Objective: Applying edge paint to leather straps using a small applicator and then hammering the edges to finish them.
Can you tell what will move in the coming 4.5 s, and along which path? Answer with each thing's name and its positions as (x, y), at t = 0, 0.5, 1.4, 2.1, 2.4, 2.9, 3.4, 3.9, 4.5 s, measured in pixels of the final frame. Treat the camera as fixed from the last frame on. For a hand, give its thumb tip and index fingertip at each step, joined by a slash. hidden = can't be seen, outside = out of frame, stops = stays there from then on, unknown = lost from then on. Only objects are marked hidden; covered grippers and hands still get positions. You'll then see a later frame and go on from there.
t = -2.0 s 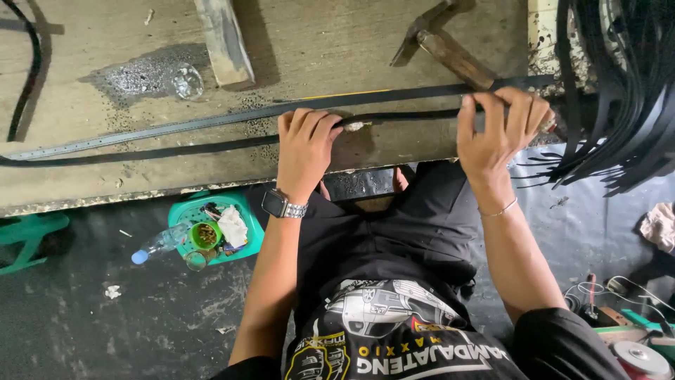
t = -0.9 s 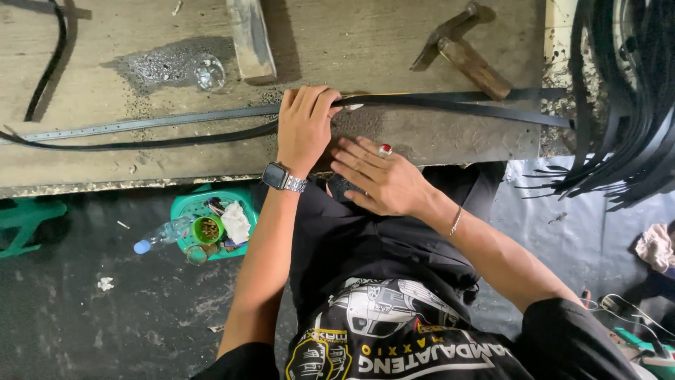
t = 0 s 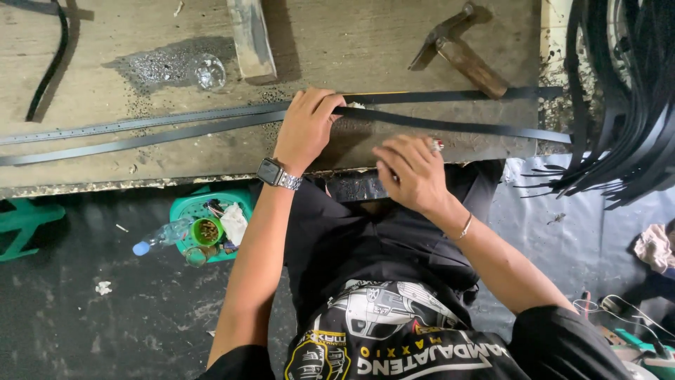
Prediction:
plain black leather strap: (290, 115) (307, 123) (313, 121) (311, 123) (308, 124) (335, 119) (352, 139) (369, 138) (397, 143)
awl with white wrapped handle: (355, 106) (355, 106) (355, 106) (385, 118) (348, 80) (353, 73) stops
left hand: (334, 105)/(343, 101) (346, 123)/(347, 118) (340, 111)/(333, 95) (351, 127)/(352, 119) (344, 121)/(346, 121) (354, 124)/(355, 115) (406, 142)/(403, 126) (413, 134)/(415, 129) (454, 144)/(453, 133)
right hand: (378, 163)/(374, 151) (416, 132)/(418, 116) (413, 144)/(416, 129) (394, 127)/(396, 118) (358, 81)/(359, 74) (440, 117)/(444, 103) (432, 133)/(428, 130) (509, 137)/(528, 121) (557, 138)/(596, 121)

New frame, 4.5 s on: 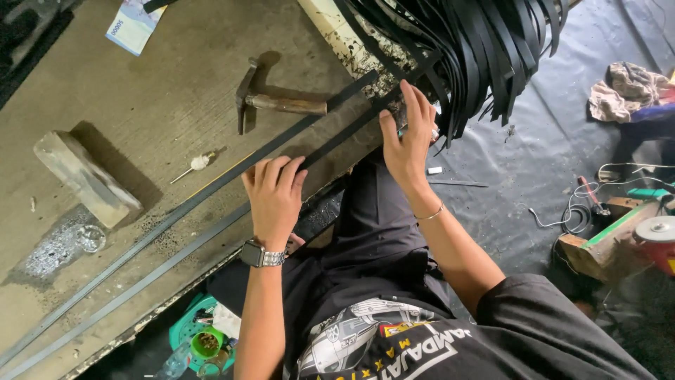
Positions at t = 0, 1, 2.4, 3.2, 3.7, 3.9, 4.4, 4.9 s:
plain black leather strap: (258, 201) (280, 168) (249, 187) (250, 186) (277, 172) (292, 163) (295, 164) (292, 159)
black leather strap with punched holes: (206, 192) (206, 192) (206, 192) (220, 196) (224, 199) (224, 195) (250, 170) (265, 161)
left hand: (307, 170)/(303, 160) (306, 152)/(299, 147) (240, 200)/(233, 194) (231, 197)/(216, 187) (238, 202)/(225, 190) (243, 203)/(232, 191) (261, 199)/(251, 183) (330, 154)/(322, 132)
right hand: (386, 112)/(402, 81) (309, 160)/(304, 141) (258, 179)/(249, 162) (260, 178)/(249, 164) (352, 105)/(350, 86) (357, 101)/(357, 74) (385, 91)/(392, 65) (402, 78)/(414, 52)

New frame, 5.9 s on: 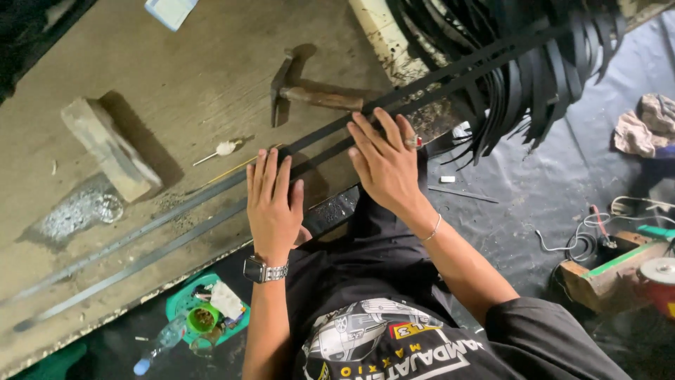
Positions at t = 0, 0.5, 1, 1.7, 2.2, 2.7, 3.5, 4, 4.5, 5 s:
plain black leather strap: (332, 152) (282, 171) (264, 183) (265, 185) (261, 185) (284, 175) (306, 164) (307, 161) (305, 161) (327, 154)
black leather strap with punched holes: (311, 139) (267, 155) (243, 167) (246, 169) (260, 165) (269, 161) (290, 149) (305, 144) (313, 139) (330, 130)
left hand: (300, 178)/(289, 157) (250, 195)/(229, 178) (209, 229)/(181, 216) (230, 235)/(207, 220) (226, 222)/(203, 204) (275, 205)/(246, 183) (275, 200)/(248, 176) (259, 200)/(225, 179) (295, 193)/(269, 168) (244, 205)/(233, 189)
right hand: (352, 147)/(349, 122) (255, 177)/(248, 167) (250, 191)/(243, 174) (250, 193)/(240, 174) (276, 179)/(266, 164) (270, 187)/(259, 169) (289, 187)/(274, 162) (293, 181)/(279, 159) (282, 187)/(268, 165) (301, 183)/(287, 157)

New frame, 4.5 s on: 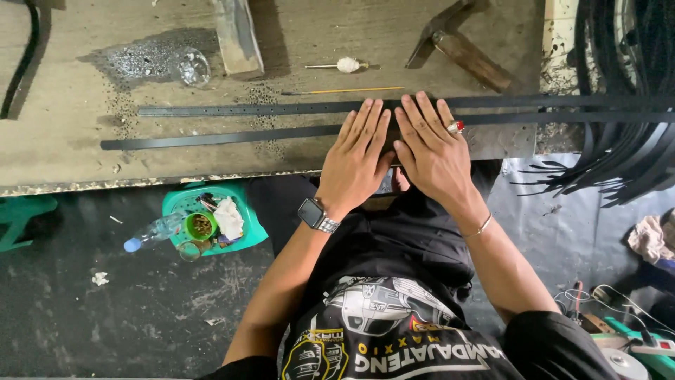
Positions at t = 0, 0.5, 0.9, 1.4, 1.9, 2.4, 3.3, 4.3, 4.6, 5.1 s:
plain black leather strap: (432, 121) (460, 124) (464, 121) (451, 121) (469, 121) (491, 116) (500, 115) stops
black leather strap with punched holes: (459, 102) (474, 102) (468, 103) (491, 101) (491, 100) (522, 90) (517, 92) (514, 96) (516, 97) (508, 95)
left hand: (394, 148)/(391, 111) (348, 136)/(347, 114) (349, 131)/(346, 110) (358, 137)/(360, 118) (356, 136)/(357, 120) (357, 129)/(359, 117) (361, 131)/(356, 112) (356, 126)/(358, 101) (358, 129)/(362, 112) (357, 130)/(355, 114)
right hand: (395, 136)/(396, 108) (418, 141)/(419, 108) (381, 151)/(387, 112) (420, 135)/(425, 108) (397, 143)/(394, 116) (423, 131)/(419, 111) (391, 135)/(384, 112) (386, 112)/(384, 115) (384, 116)/(383, 120) (371, 131)/(381, 121)

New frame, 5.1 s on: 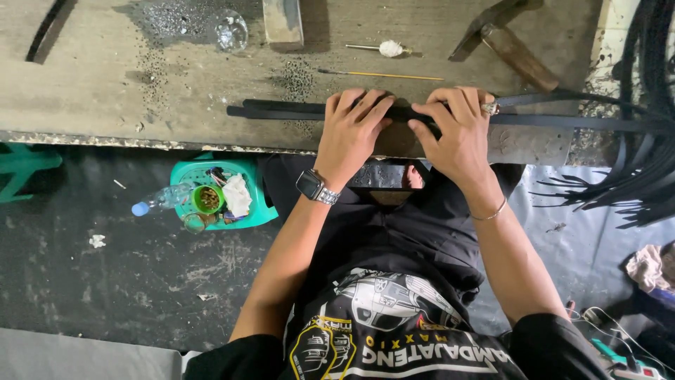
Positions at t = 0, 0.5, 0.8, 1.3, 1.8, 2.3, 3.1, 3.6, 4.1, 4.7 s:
plain black leather strap: (543, 120) (537, 120) (535, 120) (530, 119) (511, 116) (517, 118) (559, 103) (537, 107) (534, 107) (544, 104)
black leather strap with punched holes: (557, 96) (545, 97) (541, 97) (534, 106) (510, 104) (518, 107) (556, 101) (533, 110) (530, 110) (541, 111)
left hand: (391, 117)/(393, 99) (392, 116)/(392, 112) (382, 117)/(381, 110) (366, 115)/(371, 111) (334, 115)/(335, 110) (319, 113)/(324, 108) (344, 115)/(342, 108) (342, 114)/(337, 106) (340, 112)/(336, 106) (336, 111)/(333, 105)
right hand: (407, 118)/(418, 109) (409, 116)/(416, 110) (406, 115)/(415, 110) (405, 116)/(414, 107) (404, 115)/(408, 107) (415, 111)/(415, 109) (372, 111)/(368, 109) (365, 110)/(362, 108) (362, 110)/(361, 108) (368, 108)/(366, 102)

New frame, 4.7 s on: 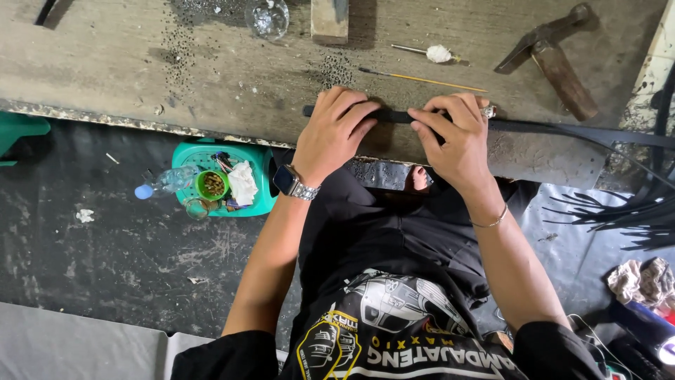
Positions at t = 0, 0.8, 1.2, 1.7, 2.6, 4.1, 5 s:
thin yellow paintbrush: (424, 80) (424, 80) (424, 80) (421, 81) (434, 88) (441, 104) (472, 112)
left hand: (377, 116)/(376, 110) (374, 115)/(373, 111) (376, 116)/(374, 111) (374, 117)/(374, 111) (375, 116)/(371, 114) (378, 115)/(377, 111) (401, 121)/(399, 113)
right hand: (412, 117)/(410, 110) (412, 119)/(408, 111) (411, 118)/(409, 110) (438, 79)/(443, 90) (404, 99)/(405, 99) (400, 112)/(402, 113) (426, 113)/(428, 113)

